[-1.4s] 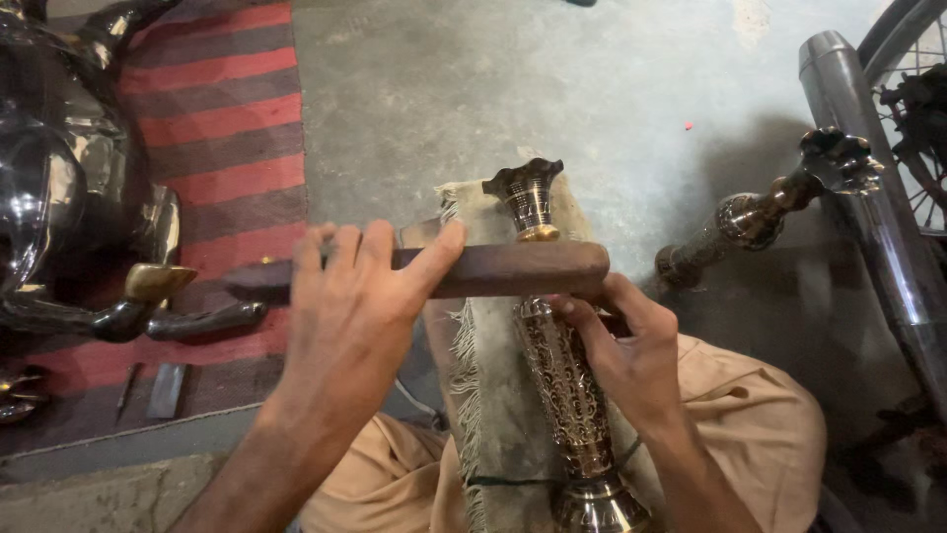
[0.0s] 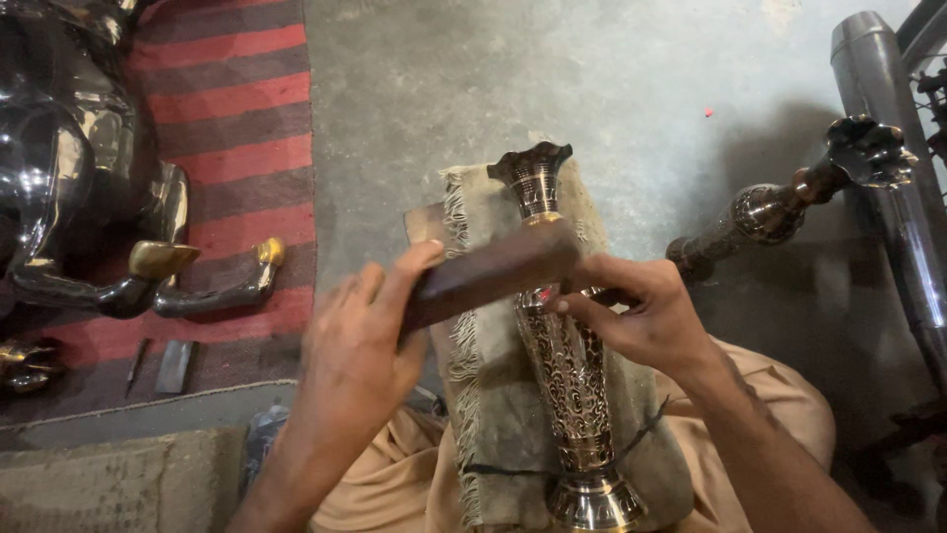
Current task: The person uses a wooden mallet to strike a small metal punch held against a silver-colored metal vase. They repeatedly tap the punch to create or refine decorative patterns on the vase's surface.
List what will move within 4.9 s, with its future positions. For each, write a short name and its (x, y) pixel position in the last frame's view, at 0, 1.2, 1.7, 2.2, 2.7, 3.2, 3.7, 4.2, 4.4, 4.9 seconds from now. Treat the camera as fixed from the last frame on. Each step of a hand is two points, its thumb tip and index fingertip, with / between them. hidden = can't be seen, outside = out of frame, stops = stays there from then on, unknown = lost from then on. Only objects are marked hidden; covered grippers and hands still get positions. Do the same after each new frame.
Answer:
dark wooden mallet: (451, 289) (440, 280) (441, 262) (422, 260) (394, 385) (412, 358) (413, 345) (427, 315) (424, 316) (431, 329)
small metal punch with red band: (553, 296) (551, 297) (547, 289) (545, 281) (537, 285) (531, 293) (528, 295) (527, 292) (526, 292) (528, 301)
left hand: (414, 327)/(432, 246) (405, 302)/(426, 233) (411, 301)/(427, 223) (405, 296)/(415, 226) (460, 408)/(420, 356) (435, 418)/(399, 358) (433, 405)/(390, 342) (413, 375)/(398, 292) (414, 371)/(400, 292) (413, 364)/(395, 288)
right hand: (566, 306)/(555, 285) (564, 309)/(551, 293) (565, 305)/(547, 277) (552, 304)/(540, 286) (555, 309)/(530, 283) (551, 306)/(530, 293) (545, 307)/(518, 285) (541, 305)/(515, 290) (543, 305)/(515, 284) (547, 307)/(523, 296)

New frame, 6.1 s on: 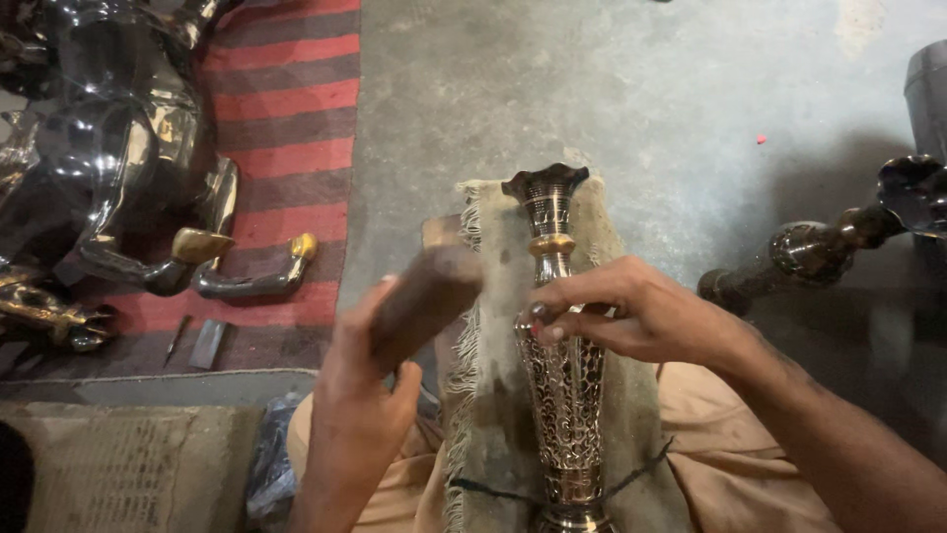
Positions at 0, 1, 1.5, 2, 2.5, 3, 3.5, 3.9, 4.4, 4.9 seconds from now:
dark wooden mallet: (411, 314) (385, 325) (426, 398) (412, 411) (412, 411) (448, 380) (486, 274) (491, 272) (419, 277) (478, 264)
small metal punch with red band: (539, 317) (527, 313) (661, 290) (666, 321) (600, 311) (602, 303) (599, 305) (597, 303) (585, 312) (593, 306)
left hand: (408, 361)/(400, 286) (409, 361)/(391, 288) (420, 431)/(420, 374) outside outside/(610, 530) (433, 423)/(429, 382) (431, 306)/(461, 230) (417, 297)/(462, 225) (416, 267)/(462, 229) (430, 279)/(467, 216)
right hand: (557, 329)/(526, 311) (549, 327)/(520, 305) (665, 290)/(661, 267) (666, 323)/(676, 296) (592, 323)/(599, 288) (592, 316)/(605, 291) (590, 314)/(606, 283) (587, 313)/(606, 284) (579, 317)/(591, 285) (586, 316)/(590, 296)

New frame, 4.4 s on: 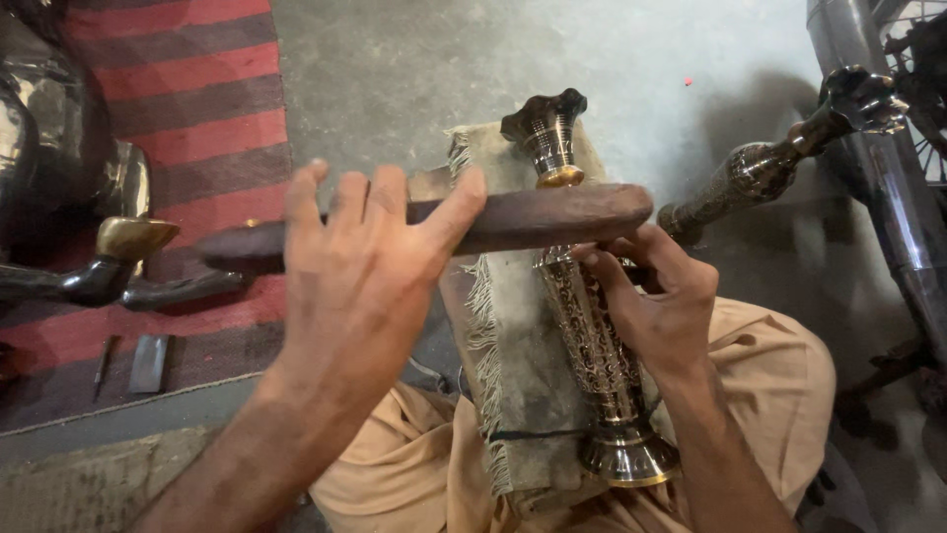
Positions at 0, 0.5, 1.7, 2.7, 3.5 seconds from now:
dark wooden mallet: (432, 230) (491, 208) (528, 156) (518, 224) (509, 247)
left hand: (419, 225)/(472, 172) (434, 236)/(472, 159) (450, 225)/(477, 123) (445, 288)/(465, 189) (441, 280)/(473, 191)
right hand: (587, 252)/(595, 219) (587, 253)/(589, 233) (588, 246)/(592, 222) (599, 268)/(609, 239) (593, 273)/(599, 248)

